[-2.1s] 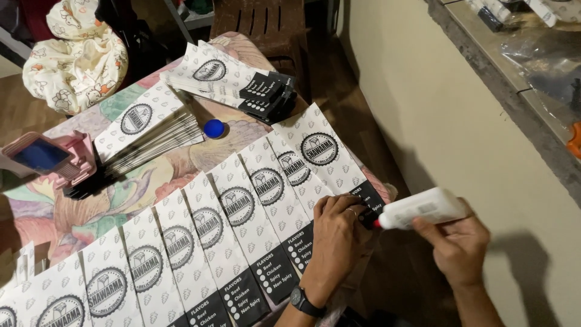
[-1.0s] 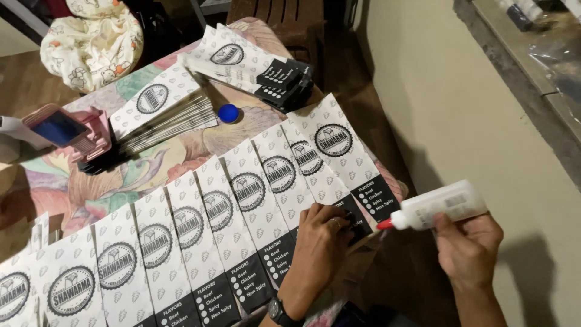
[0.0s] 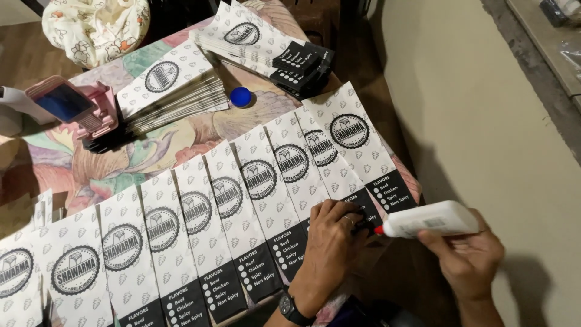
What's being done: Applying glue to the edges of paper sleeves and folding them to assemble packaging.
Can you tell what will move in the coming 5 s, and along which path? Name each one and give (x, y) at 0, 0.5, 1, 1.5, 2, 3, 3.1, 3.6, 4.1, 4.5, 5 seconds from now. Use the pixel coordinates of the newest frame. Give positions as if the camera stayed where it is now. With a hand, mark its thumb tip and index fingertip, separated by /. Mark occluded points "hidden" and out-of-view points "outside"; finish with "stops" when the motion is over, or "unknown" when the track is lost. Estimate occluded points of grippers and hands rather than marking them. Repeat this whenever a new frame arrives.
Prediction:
white glue bottle with red nozzle: (428, 221) (450, 212) (430, 218) (372, 241) (391, 234) (413, 220) (424, 222) (358, 239) (366, 238) (341, 249) (385, 237)
left hand: (367, 228)/(363, 217) (370, 237)/(362, 218) (334, 251)/(333, 238) (333, 262)/(330, 236) (323, 246)/(328, 237) (327, 249)/(327, 235) (302, 245)/(316, 230) (290, 272)/(287, 256) (289, 270)/(285, 256) (284, 270)/(283, 257) (253, 271)/(255, 262)
right hand: (424, 230)/(444, 218) (453, 223)/(470, 208) (432, 229)/(446, 212) (366, 253)/(379, 231) (387, 245)/(403, 225) (412, 229)/(431, 213) (424, 231)/(443, 220) (354, 252)/(368, 205) (356, 251)/(373, 217) (339, 261)/(354, 238) (382, 243)/(397, 228)

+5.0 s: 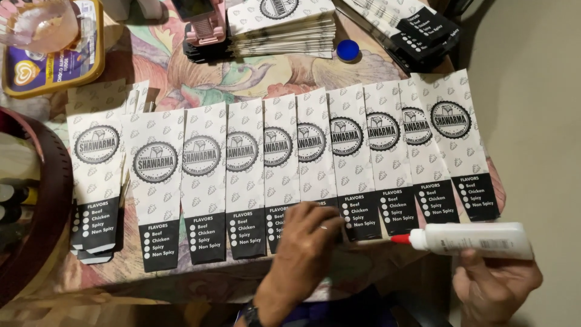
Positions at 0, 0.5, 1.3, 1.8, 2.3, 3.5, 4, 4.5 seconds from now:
white glue bottle with red nozzle: (468, 241) (377, 238) (371, 240) (405, 242) (320, 242) (375, 241) (285, 244) (329, 241)
left hand: (334, 227)/(342, 219) (314, 259)/(320, 228) (315, 246)/(319, 227) (279, 235)/(279, 235) (265, 275)/(276, 237) (244, 243)/(240, 231) (232, 273)/(235, 241) (240, 258)/(239, 242)
right hand: (466, 245)/(482, 237) (371, 251)/(393, 232) (363, 253)/(382, 233) (396, 243)/(437, 210) (308, 261)/(322, 238) (369, 250)/(404, 223) (278, 261)/(293, 234) (325, 253)/(347, 237)

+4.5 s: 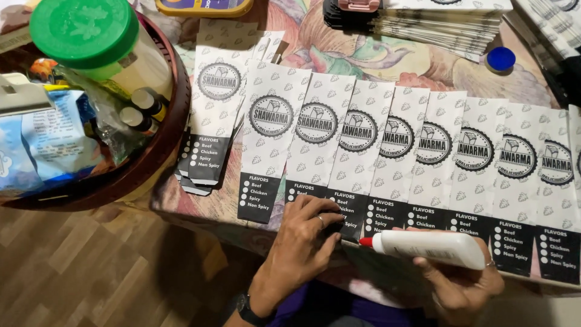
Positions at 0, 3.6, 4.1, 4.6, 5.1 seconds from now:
white glue bottle with red nozzle: (425, 247) (333, 206) (308, 204) (393, 201) (472, 40)
left hand: (339, 234)/(342, 218) (255, 223)/(259, 203) (239, 215)/(257, 194) (238, 206)/(256, 193) (266, 208)/(275, 204)
right hand: (418, 258)/(447, 249) (340, 216)/(344, 199) (294, 220)/(314, 196) (391, 208)/(405, 205) (477, 30)/(486, 13)

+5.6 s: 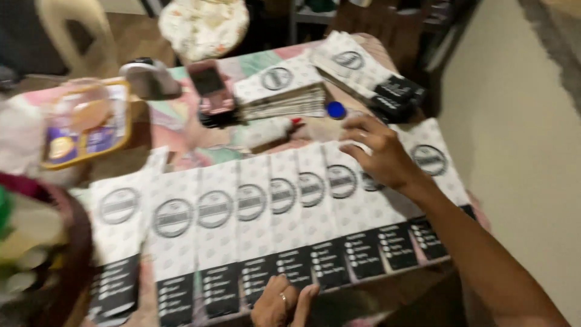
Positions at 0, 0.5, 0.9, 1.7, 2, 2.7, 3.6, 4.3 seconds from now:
left hand: (318, 287)/(295, 312) (483, 259)/(489, 244) (477, 252)/(479, 242) (473, 249)/(477, 245) (489, 244)/(477, 241) (476, 243)/(470, 235) (488, 250)/(472, 240) (444, 272)/(447, 253)
right hand: (342, 147)/(342, 141) (498, 253)/(495, 236) (499, 250)/(499, 238) (500, 244)/(495, 243) (496, 238)/(504, 243) (487, 235)/(499, 232) (495, 234)/(496, 231) (465, 262)/(460, 252)

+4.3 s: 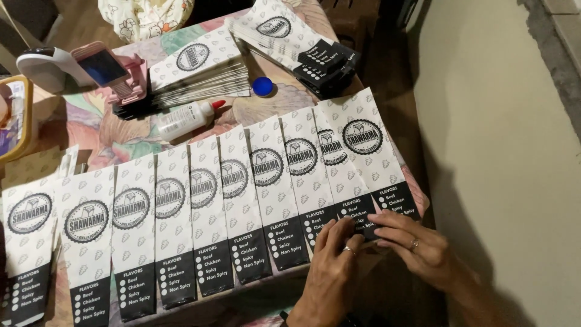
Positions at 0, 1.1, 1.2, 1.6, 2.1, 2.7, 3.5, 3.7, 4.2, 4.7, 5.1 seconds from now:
left hand: (362, 254)/(361, 235) (354, 247)/(352, 234) (349, 241)/(351, 233) (372, 245)/(354, 234) (367, 251)/(352, 234) (347, 262)/(352, 237) (313, 263)/(314, 258) (319, 255)/(315, 253) (311, 256)/(310, 244) (311, 267)/(313, 245) (310, 270)/(310, 243)
right hand: (382, 242)/(376, 233) (364, 232)/(374, 215) (367, 228)/(374, 217) (373, 225)/(374, 220) (372, 227)/(371, 218) (381, 227)/(366, 221) (346, 255)/(340, 245) (339, 247)/(338, 244) (333, 243)/(332, 235) (339, 238)/(332, 238) (338, 241)/(329, 237)

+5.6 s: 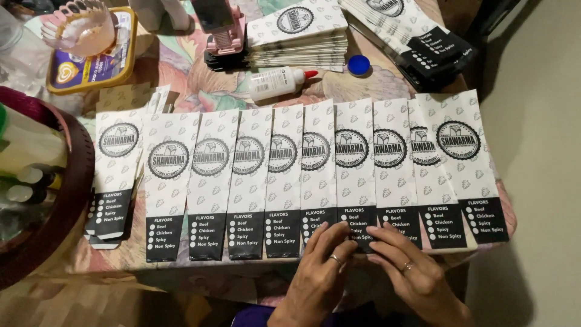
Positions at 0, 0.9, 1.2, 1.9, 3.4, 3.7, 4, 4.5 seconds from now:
left hand: (344, 254)/(353, 243) (346, 254)/(350, 249) (347, 257)/(351, 249) (343, 243)/(345, 236) (298, 261)/(308, 253) (300, 263)/(306, 256) (308, 250)/(305, 250) (300, 253)/(301, 239)
right hand: (371, 260)/(370, 240) (382, 260)/(376, 245) (377, 249)/(373, 244) (372, 240)/(370, 232) (332, 266)/(329, 250) (342, 268)/(334, 250) (331, 251)/(330, 251) (330, 245)/(329, 239)

